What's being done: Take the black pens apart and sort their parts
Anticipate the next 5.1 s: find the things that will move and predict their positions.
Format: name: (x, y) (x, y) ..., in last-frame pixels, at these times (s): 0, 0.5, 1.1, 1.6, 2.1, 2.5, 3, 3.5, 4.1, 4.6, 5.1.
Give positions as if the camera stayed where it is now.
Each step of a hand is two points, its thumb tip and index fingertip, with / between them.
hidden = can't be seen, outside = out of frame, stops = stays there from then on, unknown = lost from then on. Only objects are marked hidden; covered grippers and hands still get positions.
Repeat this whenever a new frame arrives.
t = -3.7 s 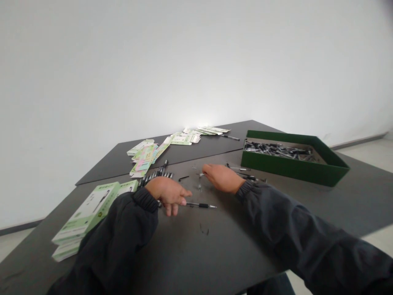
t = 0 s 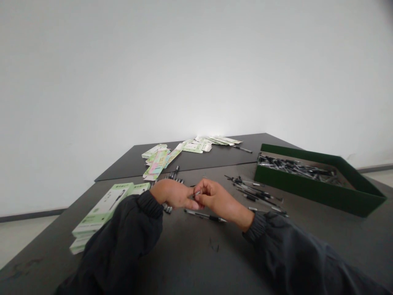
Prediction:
small clear pen cap: (198, 194) (195, 196) (191, 198) (192, 199) (191, 199) (191, 198) (219, 174) (218, 187) (218, 190) (218, 189) (217, 179)
right hand: (195, 198)/(198, 194) (190, 198)/(195, 199) (197, 199)/(198, 202) (198, 202)/(198, 205) (196, 204)/(196, 201) (193, 199)/(197, 198) (219, 179)/(216, 176) (222, 188)/(219, 187) (219, 190)/(219, 189) (223, 187)/(219, 187) (219, 187)/(218, 187)

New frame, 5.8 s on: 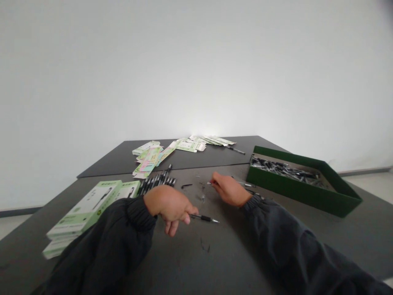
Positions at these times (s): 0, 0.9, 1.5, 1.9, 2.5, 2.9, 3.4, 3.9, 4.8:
small clear pen cap: (209, 183) (208, 195) (210, 185) (207, 186) (197, 195) (198, 196) (198, 196) (198, 189) (191, 194)
left hand: (190, 224)/(197, 220) (190, 223)/(203, 210) (184, 220)/(199, 203) unknown
right hand: (212, 189)/(211, 188) (214, 193)/(212, 192) (215, 187)/(210, 186) (211, 189)/(206, 187) (200, 195)/(193, 196) (201, 193)/(195, 195) (199, 191)/(199, 190) (199, 192)/(197, 185) (190, 196)/(196, 195)

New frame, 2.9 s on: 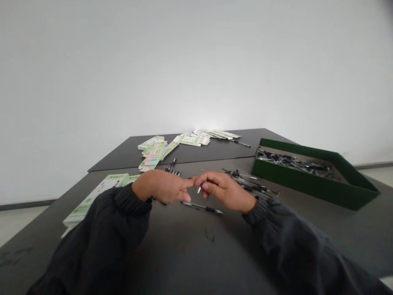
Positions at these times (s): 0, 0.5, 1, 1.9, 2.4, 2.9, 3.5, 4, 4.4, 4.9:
small clear pen cap: (200, 188) (200, 188) (200, 182) (193, 187) (189, 193) (189, 192) (190, 192) (187, 192) (183, 190) (190, 191)
left hand: (188, 200)/(196, 192) (184, 203)/(194, 184) (186, 202)/(197, 184) (194, 205)/(195, 190) (189, 206)/(189, 200) (190, 205)/(195, 181) (189, 205)/(197, 184) (188, 202)/(192, 178) (189, 199)/(193, 176) (192, 202)/(195, 177)
right hand: (203, 186)/(197, 187) (201, 184)/(201, 183) (201, 184)/(199, 178) (191, 189)/(198, 188) (196, 182)/(197, 188) (195, 190)/(195, 197) (193, 191)/(196, 196) (191, 199)/(193, 203) (224, 168)/(224, 172) (198, 192)/(198, 195)

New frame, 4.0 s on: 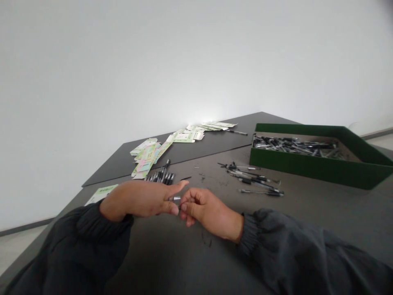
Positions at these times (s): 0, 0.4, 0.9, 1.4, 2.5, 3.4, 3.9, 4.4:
left hand: (176, 210)/(182, 181) (177, 207)/(182, 179) (181, 210)/(186, 179) (182, 210)/(186, 180) (182, 212)/(188, 184) (180, 212)/(185, 199) (179, 213)/(184, 201) (178, 212)/(186, 195)
right hand: (179, 207)/(183, 210) (215, 165)/(216, 169) (187, 198)/(187, 201) (187, 200)/(186, 203) stops

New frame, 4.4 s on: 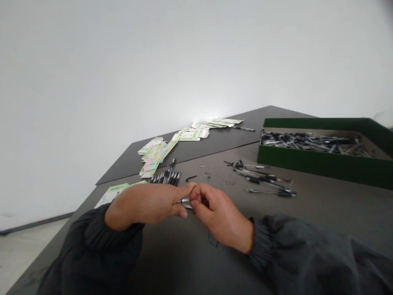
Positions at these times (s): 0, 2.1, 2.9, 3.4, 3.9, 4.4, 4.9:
right hand: (194, 203)/(193, 205) (195, 202)/(197, 176) (194, 204)/(198, 175) (196, 202)/(205, 176) (197, 202)/(197, 180) (194, 201)/(195, 184) (188, 196)/(184, 203)

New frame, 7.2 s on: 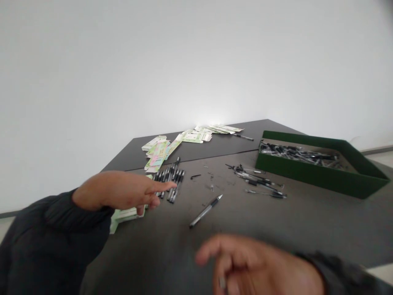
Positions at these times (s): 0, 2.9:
small clear pen cap: (222, 283) (199, 172)
left hand: (157, 200)/(174, 186) (204, 186)/(210, 171)
right hand: (218, 269)/(201, 252) (201, 172)/(203, 174)

